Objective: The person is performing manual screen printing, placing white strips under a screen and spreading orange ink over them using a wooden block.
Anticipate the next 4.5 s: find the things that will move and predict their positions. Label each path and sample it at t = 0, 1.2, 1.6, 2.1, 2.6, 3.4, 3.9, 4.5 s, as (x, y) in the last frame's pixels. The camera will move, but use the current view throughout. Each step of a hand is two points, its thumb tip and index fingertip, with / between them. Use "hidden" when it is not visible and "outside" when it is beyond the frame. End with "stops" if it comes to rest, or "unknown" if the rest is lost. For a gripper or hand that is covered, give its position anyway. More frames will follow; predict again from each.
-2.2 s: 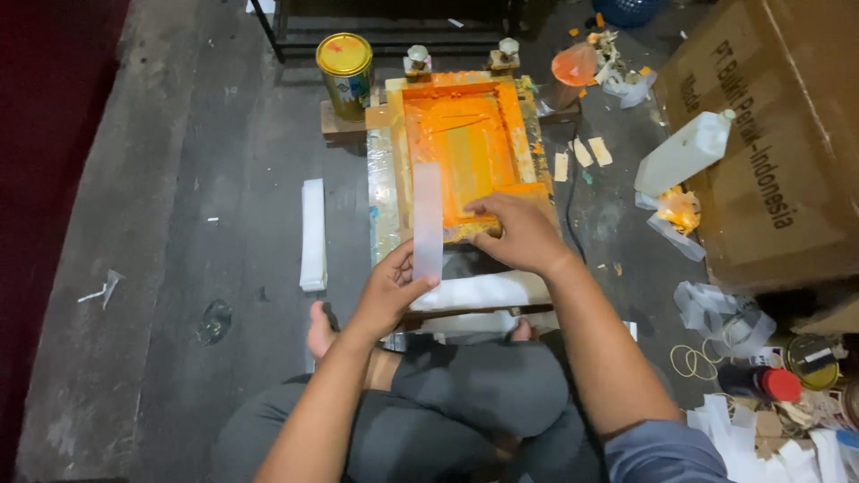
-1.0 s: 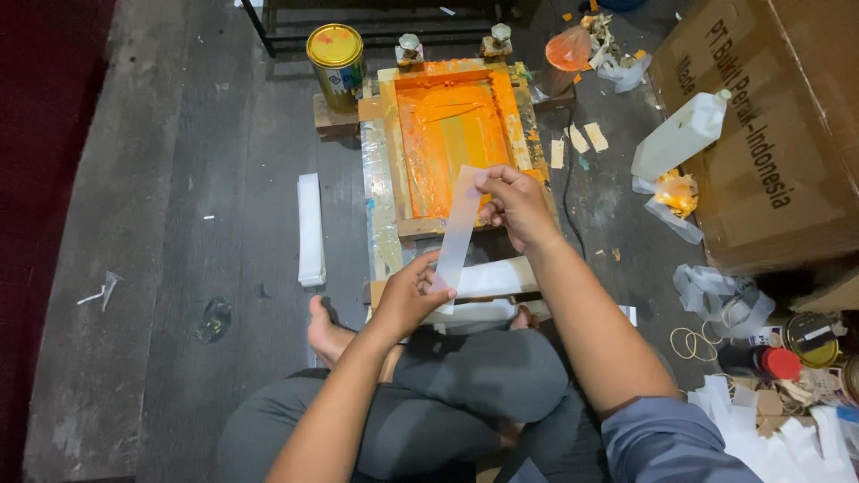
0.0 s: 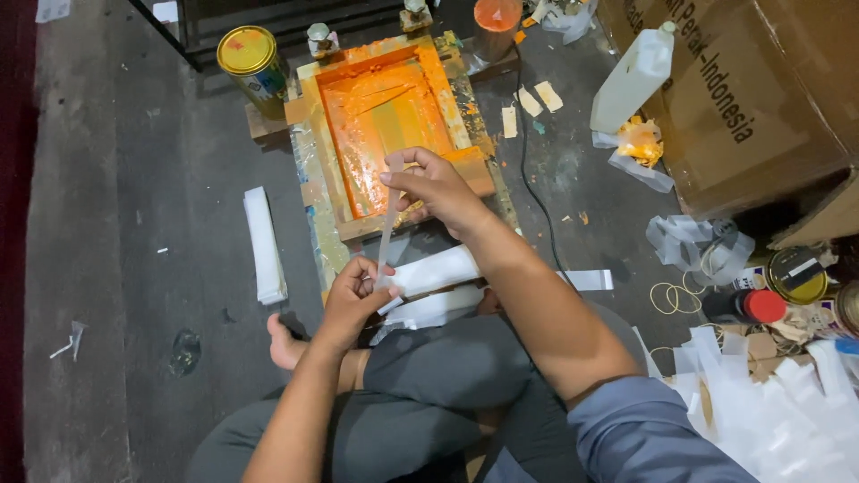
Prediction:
translucent white strip: (388, 228) (385, 219) (359, 209) (329, 214) (330, 212) (376, 208) (396, 224) (306, 222)
left hand: (397, 290)/(377, 281) (376, 275)/(366, 250) (362, 265)/(348, 241) (333, 257)/(316, 233) (334, 263)/(318, 229) (366, 278)/(358, 241) (371, 291)/(371, 254) (269, 295)/(276, 272)
right hand: (384, 176)/(388, 163) (391, 182)/(383, 164) (366, 216)/(360, 193) (354, 257)/(340, 227) (356, 257)/(343, 227) (374, 214)/(370, 195) (408, 169)/(411, 157) (325, 154)/(335, 139)

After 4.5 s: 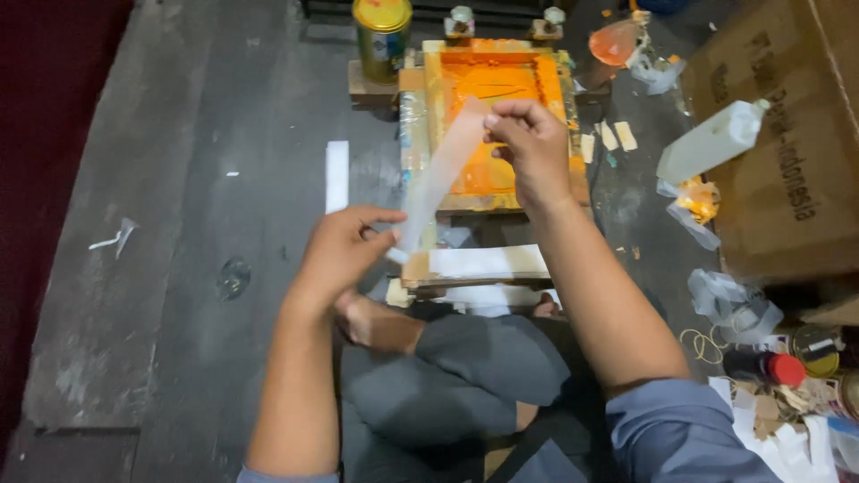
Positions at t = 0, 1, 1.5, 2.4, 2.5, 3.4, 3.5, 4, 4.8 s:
translucent white strip: (439, 178) (334, 190) (327, 188) (345, 191) stops
translucent white strip: hidden hidden hidden (506, 258) (506, 259) (481, 196) (481, 191) (495, 193) (523, 203)
left hand: (393, 235)/(403, 216) (322, 219)/(329, 206) (320, 205)/(314, 197) (480, 266)/(474, 244) (477, 263)/(473, 244) (473, 221)/(467, 202) (481, 230)/(471, 206) (482, 257)/(477, 227) (499, 236)/(506, 251)
right hand: (490, 120)/(499, 110) (346, 144)/(342, 137) (335, 153)/(334, 132) (537, 269)/(532, 245) (535, 270)/(533, 249) (513, 225)/(507, 216) (500, 227)/(497, 213) (508, 208)/(506, 196) (541, 176)/(546, 162)

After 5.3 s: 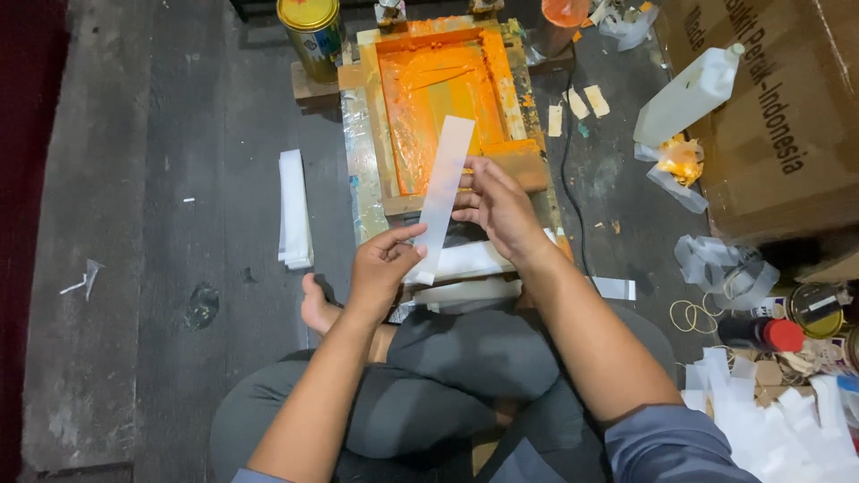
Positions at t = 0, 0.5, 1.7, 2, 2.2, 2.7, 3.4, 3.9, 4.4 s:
translucent white strip: (442, 199) (413, 188) (461, 205) (459, 224) (460, 212) (441, 236) (427, 257) (444, 193) (450, 154)
wooden printing screen with orange ink: (440, 115) (440, 115) (440, 115) (440, 115) (440, 115) (440, 115) (443, 91) (432, 37) (433, 37)
wooden squeegee block: (521, 166) (521, 166) (521, 166) (521, 166) (521, 166) (521, 166) (521, 116) (530, 14) (533, 15)
left hand: (424, 250)/(419, 227) (404, 237)/(399, 210) (438, 266)/(430, 256) (440, 257)/(441, 260) (443, 266)/(432, 256) (430, 268)/(430, 240) (390, 280)/(410, 254) (430, 229)/(436, 200) (452, 193)/(448, 173)
right hand: (478, 165)/(455, 162) (419, 249)/(413, 216) (490, 152)/(492, 138) (485, 157)/(486, 134) (484, 169)/(486, 134) (510, 188)/(509, 111) (507, 163)/(507, 128) (510, 52)/(518, 4) (514, 54)/(519, 6)

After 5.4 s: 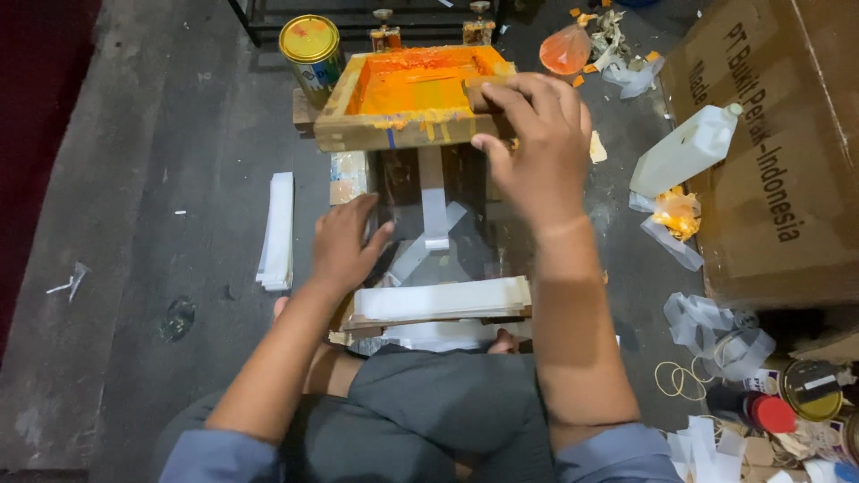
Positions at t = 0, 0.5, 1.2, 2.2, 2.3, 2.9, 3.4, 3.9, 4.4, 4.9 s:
wooden printing screen with orange ink: (420, 91) (426, 147) (432, 154) stops
wooden squeegee block: (497, 94) (484, 190) (464, 139) (430, 168) (427, 141) (434, 218) (428, 136) (431, 199) (424, 136) (427, 207)
left hand: (389, 223)/(377, 197) (371, 246)/(332, 205) (378, 242)/(357, 210) stops
right hand: (476, 137)/(487, 91) (477, 235)/(464, 173) (472, 157)/(457, 146) (444, 173)/(424, 163) (443, 145)/(418, 128) (448, 228)/(443, 229) (435, 150)/(422, 130) (451, 211)/(434, 197) (423, 152)/(422, 135) (446, 215)/(431, 210)

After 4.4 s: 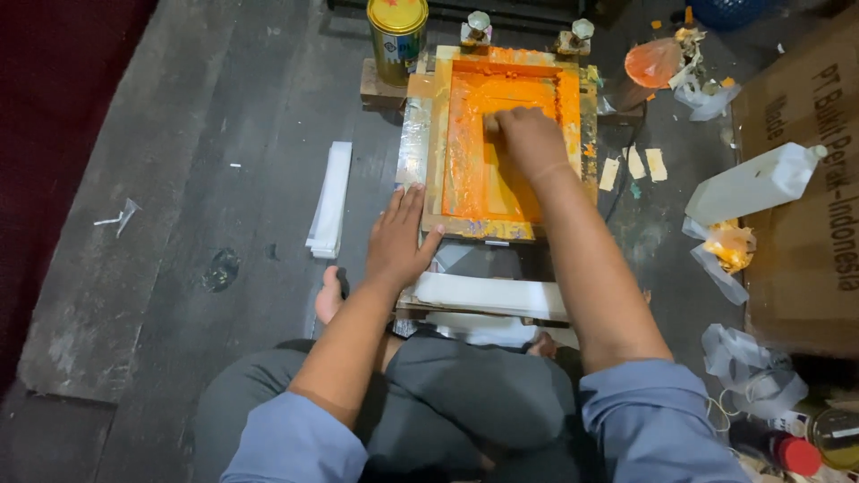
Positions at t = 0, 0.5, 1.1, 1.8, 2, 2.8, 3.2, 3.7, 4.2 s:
wooden printing screen with orange ink: (505, 142) (505, 142) (505, 142) (505, 142) (505, 142) (505, 142) (505, 142) (506, 143) (522, 111)
wooden squeegee block: (503, 125) (500, 196) (494, 126) (493, 148) (498, 121) (563, 213) (572, 221) (581, 217) (633, 155)
right hand: (498, 140)/(499, 123) (519, 207)/(501, 200) (498, 144)/(492, 119) (516, 155)/(490, 147) (501, 131)/(495, 120) (566, 232)/(549, 199) (552, 247)/(555, 200) (544, 242)/(560, 201) (563, 189)/(600, 154)

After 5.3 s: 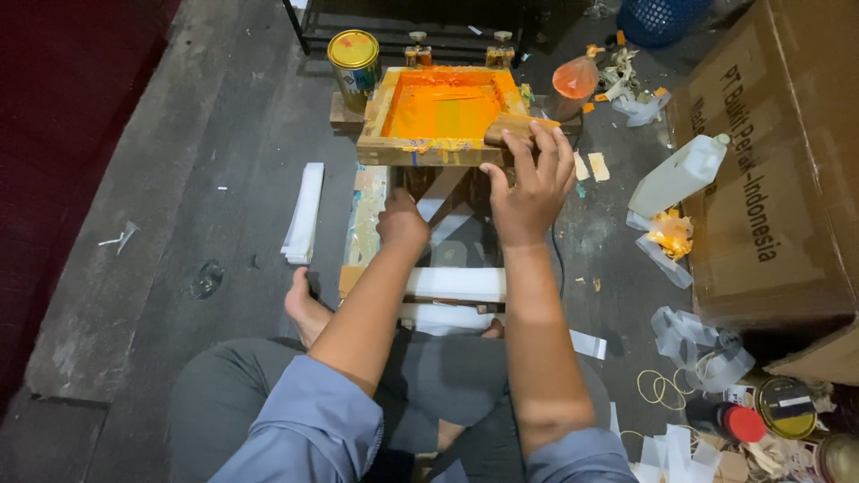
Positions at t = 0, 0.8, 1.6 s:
translucent white strip: (432, 201) (399, 251) (385, 245)
wooden printing screen with orange ink: (446, 114) (443, 137) (435, 153)
wooden squeegee block: (519, 131) (506, 185) (497, 214)
left hand: (420, 229)/(406, 206) (387, 301)/(393, 284) (397, 286)/(400, 267)
right hand: (485, 166)/(505, 137) (483, 214)/(485, 177) (423, 253)/(413, 255)

